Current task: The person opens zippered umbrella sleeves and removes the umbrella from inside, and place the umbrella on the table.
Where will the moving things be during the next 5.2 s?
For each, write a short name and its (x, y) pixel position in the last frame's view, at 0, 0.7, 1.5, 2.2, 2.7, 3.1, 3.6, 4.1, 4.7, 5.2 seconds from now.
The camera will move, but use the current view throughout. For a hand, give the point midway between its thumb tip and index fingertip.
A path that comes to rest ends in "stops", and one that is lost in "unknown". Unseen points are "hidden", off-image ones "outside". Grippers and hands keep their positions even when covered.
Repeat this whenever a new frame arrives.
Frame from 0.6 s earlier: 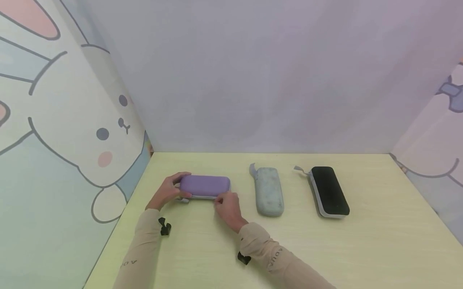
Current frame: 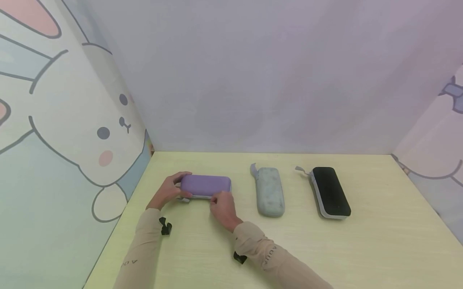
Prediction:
purple zippered umbrella case: (206, 186) (206, 186) (206, 187) (204, 189) (204, 198) (204, 203) (203, 207) stops
left hand: (190, 186) (189, 185) (189, 186) (186, 187) (190, 197) (186, 210) (183, 228) stops
right hand: (211, 206) (200, 205) (198, 205) (226, 175) (233, 176) (220, 183) (217, 192) (215, 194) (213, 193) (213, 190)

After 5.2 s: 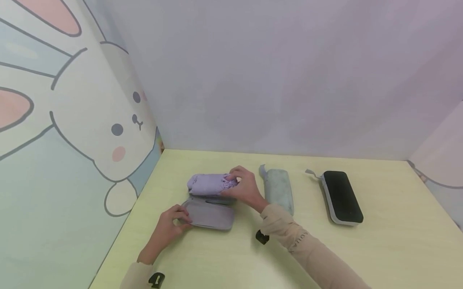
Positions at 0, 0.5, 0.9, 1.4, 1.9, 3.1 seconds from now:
folded lavender umbrella: (213, 185) (214, 167) (217, 161) (216, 164) (217, 165) (221, 166)
left hand: (189, 228) (188, 228) (189, 228) (189, 227) (190, 226) (223, 189)
right hand: (222, 189) (226, 173) (227, 165) (223, 168) (231, 168) (254, 151)

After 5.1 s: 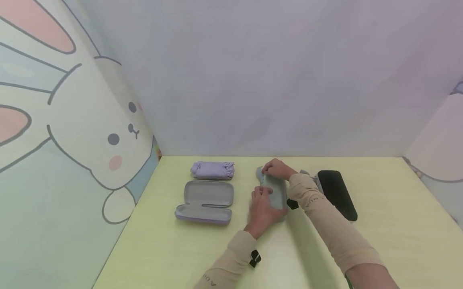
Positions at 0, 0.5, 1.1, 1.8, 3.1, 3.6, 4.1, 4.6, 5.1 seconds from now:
left hand: (281, 203) (278, 205) (274, 206) (269, 205) stops
right hand: (264, 173) (266, 174) (271, 173) (277, 175) (279, 176) (281, 177) (286, 177) (290, 179) (292, 180)

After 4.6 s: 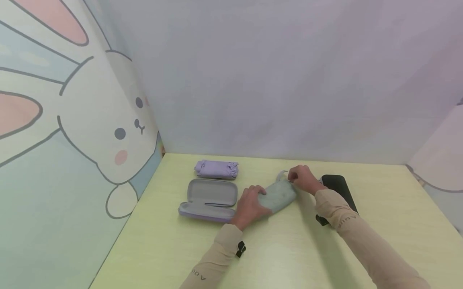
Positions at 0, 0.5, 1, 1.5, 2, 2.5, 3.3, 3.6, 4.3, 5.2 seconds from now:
right hand: (294, 182) (296, 183) (298, 186) (300, 188) (301, 190) (302, 191) (304, 194) (303, 194) (301, 196) (300, 199)

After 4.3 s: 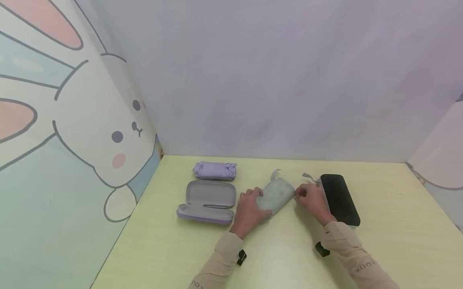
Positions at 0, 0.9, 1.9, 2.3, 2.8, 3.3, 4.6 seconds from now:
left hand: (267, 206) (269, 208) (270, 214) (270, 216) (271, 216) (274, 217) (279, 218)

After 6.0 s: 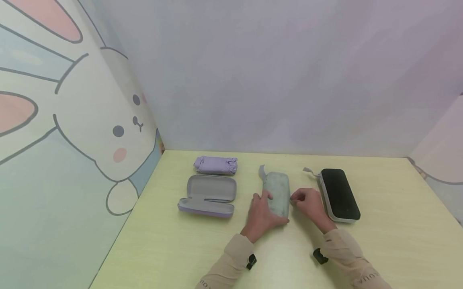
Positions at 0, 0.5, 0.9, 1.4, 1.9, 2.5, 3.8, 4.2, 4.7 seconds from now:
left hand: (282, 212) (282, 211) (282, 211) (282, 212) (282, 212) (276, 205) (282, 203) stops
right hand: (297, 203) (297, 204) (297, 207) (297, 208) (297, 211) (297, 211) (298, 211) (300, 213) (303, 216)

